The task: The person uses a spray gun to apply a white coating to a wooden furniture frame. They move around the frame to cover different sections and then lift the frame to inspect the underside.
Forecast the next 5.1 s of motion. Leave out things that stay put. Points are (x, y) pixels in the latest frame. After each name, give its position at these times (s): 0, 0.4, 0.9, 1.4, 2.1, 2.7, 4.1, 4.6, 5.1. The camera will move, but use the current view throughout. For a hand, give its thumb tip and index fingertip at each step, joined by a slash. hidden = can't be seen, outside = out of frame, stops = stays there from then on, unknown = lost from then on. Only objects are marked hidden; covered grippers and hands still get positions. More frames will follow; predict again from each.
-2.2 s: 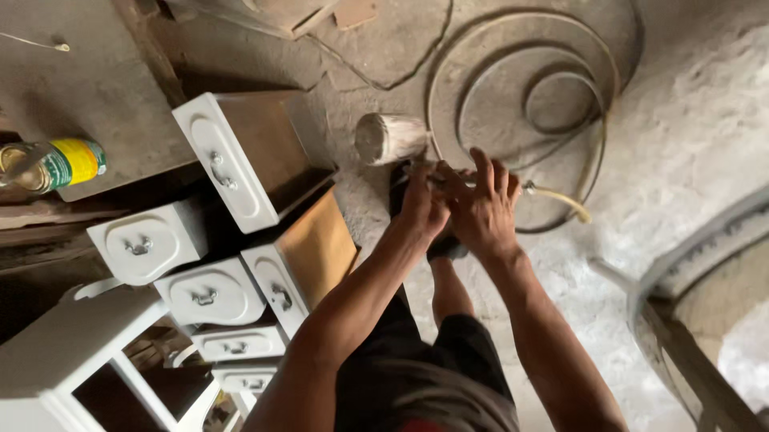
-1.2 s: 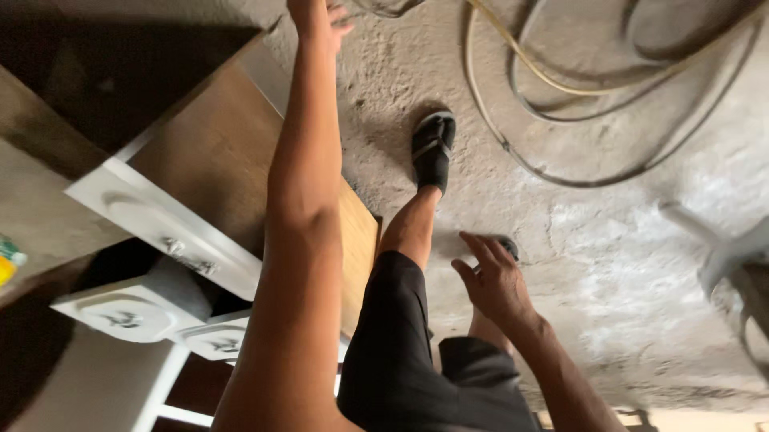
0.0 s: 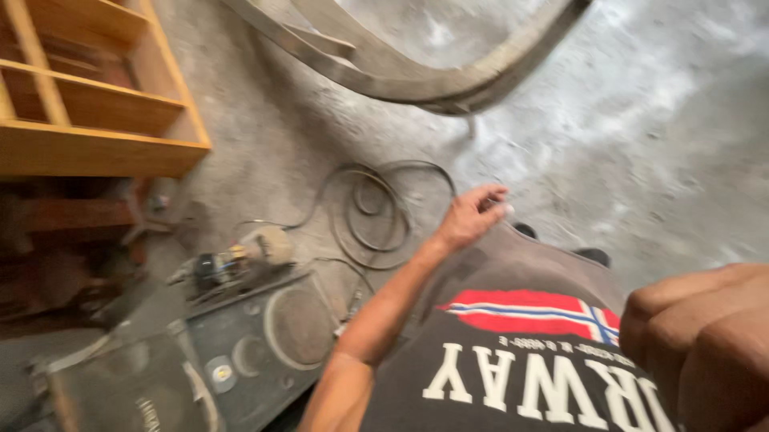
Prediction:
left hand: (505, 220)/(502, 203) (491, 190)/(491, 176) (472, 133)/(455, 89) (459, 138)/(445, 105) (465, 134)/(448, 115) (458, 132)/(447, 107) (482, 137)/(469, 104) (476, 143)/(470, 109) (467, 148)/(461, 117)
right hand: (598, 226)/(597, 211) (569, 165)/(586, 144) (498, 127)/(497, 80) (517, 115)/(500, 91) (532, 44)/(538, 48) (532, 67)/(540, 64) (521, 98)/(527, 83) (519, 115)/(524, 100) (521, 128)/(532, 114)

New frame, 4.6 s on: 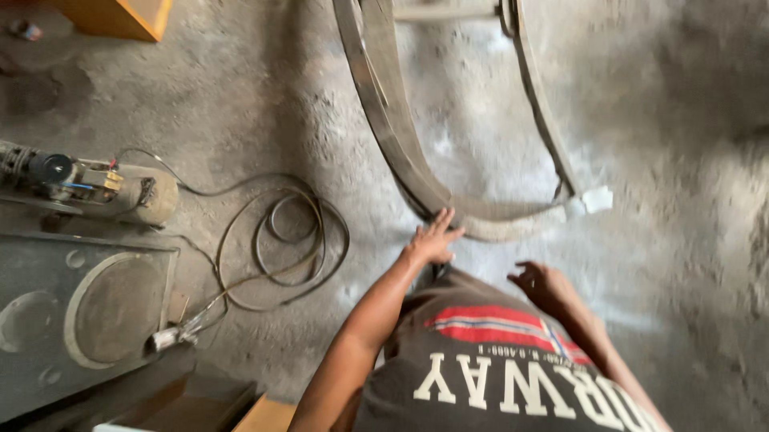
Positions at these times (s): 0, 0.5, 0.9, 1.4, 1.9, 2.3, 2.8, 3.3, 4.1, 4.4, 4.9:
curved wooden furniture frame: (399, 120) (399, 120) (399, 120) (430, 164) (420, 140) (418, 130) (421, 129) (421, 136) (383, 73) (363, 45) (320, 20)
left hand: (451, 251)/(464, 223) (443, 251)/(456, 226) (429, 224)/(414, 217) (415, 190)/(409, 204) (412, 198)/(401, 211) (416, 192)/(414, 203) (419, 192)/(415, 197) (417, 186)/(415, 192) (387, 131)/(384, 151) (374, 97)/(377, 114) (324, 71)/(332, 88)
right hand: (511, 271)/(517, 259) (504, 279)/(513, 271) (524, 241)/(521, 251) (516, 222)/(508, 233) (521, 213)/(511, 227) (508, 214)/(491, 227) (512, 213)/(492, 225) (499, 211)/(491, 217) (490, 172)/(486, 180) (474, 137)/(469, 147) (424, 105)/(420, 124)

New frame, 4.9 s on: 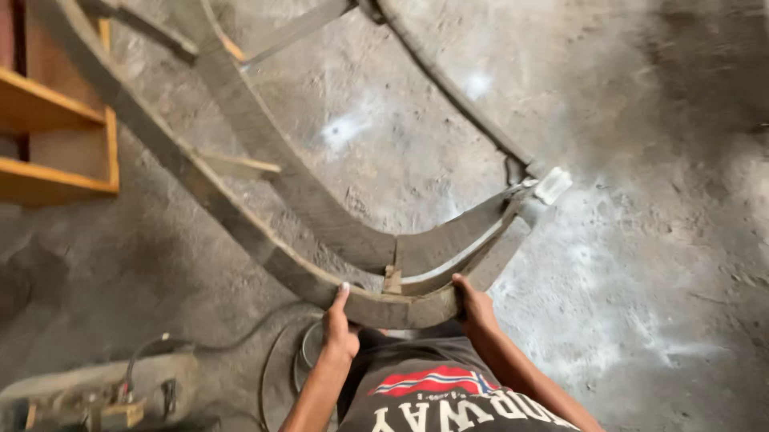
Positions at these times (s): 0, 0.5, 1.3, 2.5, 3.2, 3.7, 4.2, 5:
curved wooden furniture frame: (315, 198) (288, 180) (295, 209) (263, 104) outside outside outside outside
left hand: (345, 285)/(354, 285) (318, 266)/(334, 267) (326, 285)/(334, 284) (281, 163)/(295, 182) (186, 6)/(201, 34) outside outside outside
right hand: (460, 277)/(457, 288) (431, 256)/(429, 269) (442, 281)/(437, 290) (399, 228)/(398, 231) (274, 116)/(279, 128) (190, 20)/(193, 36) outside outside

